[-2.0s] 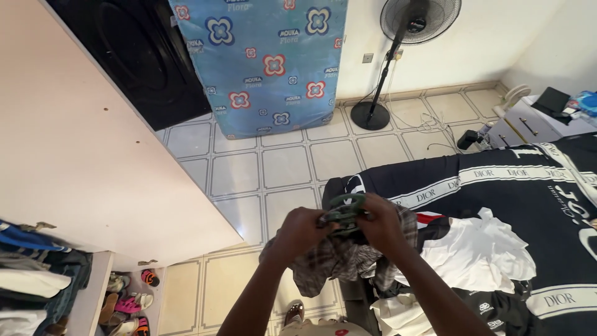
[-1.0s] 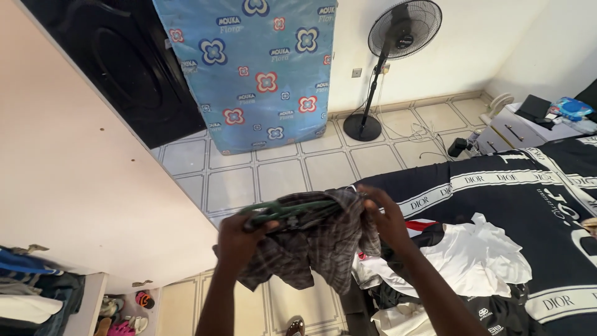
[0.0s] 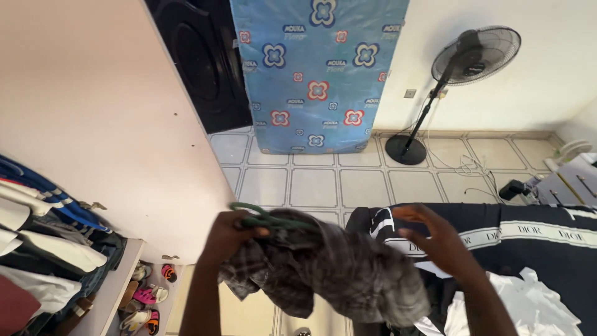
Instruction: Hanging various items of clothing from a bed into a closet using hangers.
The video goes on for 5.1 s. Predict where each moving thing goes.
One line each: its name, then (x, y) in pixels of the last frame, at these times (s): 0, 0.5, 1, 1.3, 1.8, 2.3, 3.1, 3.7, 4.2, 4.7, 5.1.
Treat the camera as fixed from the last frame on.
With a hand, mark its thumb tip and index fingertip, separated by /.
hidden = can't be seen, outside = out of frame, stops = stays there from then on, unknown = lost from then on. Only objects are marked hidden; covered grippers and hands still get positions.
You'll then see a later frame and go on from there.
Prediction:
grey plaid shirt: (326, 269) (301, 275) (298, 270) (307, 269) (246, 307) (127, 318) outside outside outside outside outside
green plastic hanger: (278, 224) (306, 226) (319, 210) (302, 222) (234, 238) (17, 243) outside outside outside stops
left hand: (263, 229)/(260, 220) (262, 254)/(264, 228) (219, 246)/(221, 233) (227, 275)/(223, 266) (139, 323)/(130, 314) outside (100, 323)/(97, 318) unknown
right hand: (399, 233)/(398, 211) (331, 244)/(334, 237) (337, 221)/(338, 213) (323, 227)/(325, 221) (265, 243)/(259, 224) (65, 249)/(82, 211) outside outside outside outside outside

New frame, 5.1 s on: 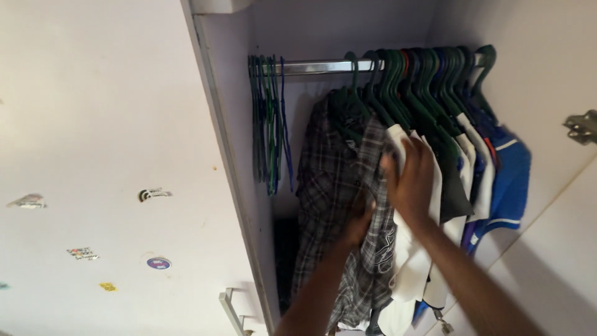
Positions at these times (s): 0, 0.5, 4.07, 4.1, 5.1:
grey plaid shirt: (340, 210) (358, 192) (332, 267) (332, 267) hidden
blue plastic hanger: (286, 129) (286, 129) outside outside hidden
left hand: (373, 209)/(365, 195) (337, 211)/(331, 209) unknown
right hand: (380, 163)/(402, 141) (401, 240)/(420, 217) outside outside unknown

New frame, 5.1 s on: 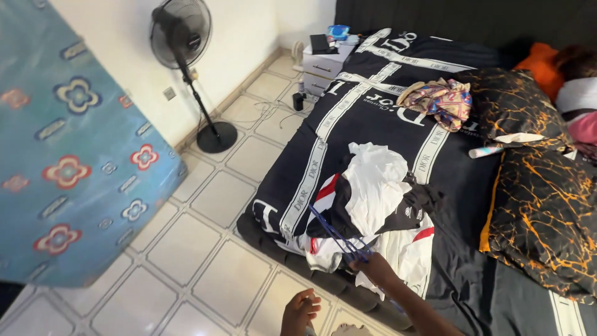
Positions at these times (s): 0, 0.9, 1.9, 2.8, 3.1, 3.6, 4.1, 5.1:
blue plastic hanger: (347, 245) (354, 200) (364, 195) (313, 207) (310, 202) (335, 187) (317, 132) (280, 208)
white T-shirt: (375, 185) (375, 185) (352, 199) (286, 283) (329, 272) (324, 254) (294, 287) (300, 292)
left hand: (309, 296)/(311, 290) (330, 265)/(331, 266) (338, 204)/(339, 203) (303, 229)/(290, 223) (312, 261)/(300, 260) (299, 252)/(299, 253) (303, 243)/(307, 247) (250, 295)/(260, 270)
right hand: (352, 262)/(354, 267) (353, 209)/(357, 200) (364, 212)/(362, 211) (330, 224)/(321, 213) (338, 220)/(326, 213) (353, 198)/(348, 198) (351, 164)/(342, 157) (312, 217)/(309, 217)

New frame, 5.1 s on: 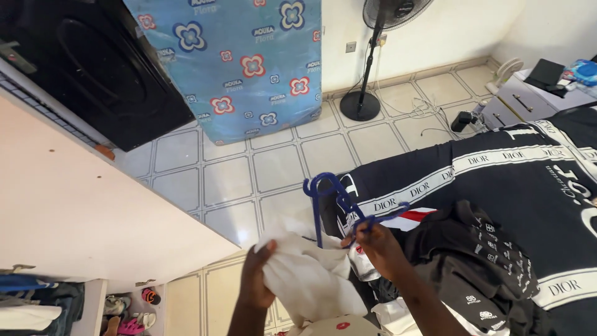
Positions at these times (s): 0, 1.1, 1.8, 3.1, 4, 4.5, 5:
blue plastic hanger: (340, 203) (349, 238) (351, 239) (373, 225) (333, 222) (276, 248) (208, 264)
white T-shirt: (308, 278) (330, 276) (320, 263) (362, 263) (335, 266) (292, 286) (249, 320)
left hand: (266, 244)/(287, 235) (275, 241)/(293, 239) (277, 232)/(293, 221) (299, 233)/(304, 221) (311, 241)/(312, 231) (255, 268)/(254, 262) (163, 332)/(156, 311)
right hand: (360, 234)/(358, 232) (381, 260)/(376, 248) (379, 246)/(368, 235) (395, 224)/(381, 214) (366, 220)/(355, 204) (336, 243)/(335, 237) (273, 251)/(273, 243)

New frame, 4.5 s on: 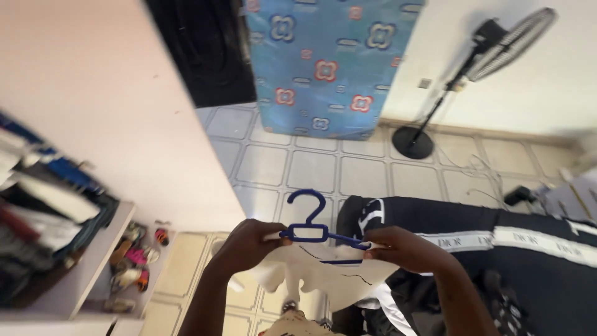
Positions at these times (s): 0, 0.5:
blue plastic hanger: (310, 233) (250, 223)
white T-shirt: (312, 273) (267, 284)
left hand: (288, 242)/(287, 237) (197, 262)/(196, 243)
right hand: (366, 251)/(365, 246) (309, 234)/(309, 228)

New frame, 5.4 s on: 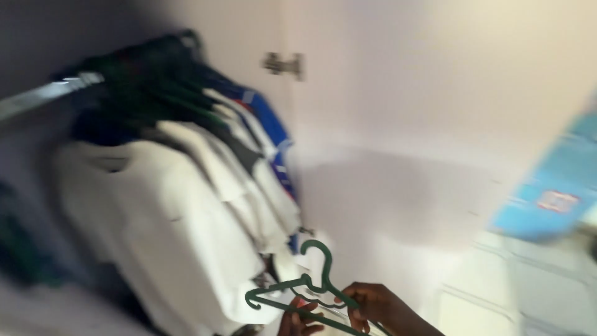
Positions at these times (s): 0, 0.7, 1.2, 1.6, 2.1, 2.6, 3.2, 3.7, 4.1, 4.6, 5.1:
green plastic hanger: (312, 291) outside outside outside outside outside outside hidden hidden outside outside
left hand: (294, 311)/(299, 294) outside outside outside outside outside outside outside outside outside outside
right hand: (355, 312)/(341, 304) outside outside outside outside unknown

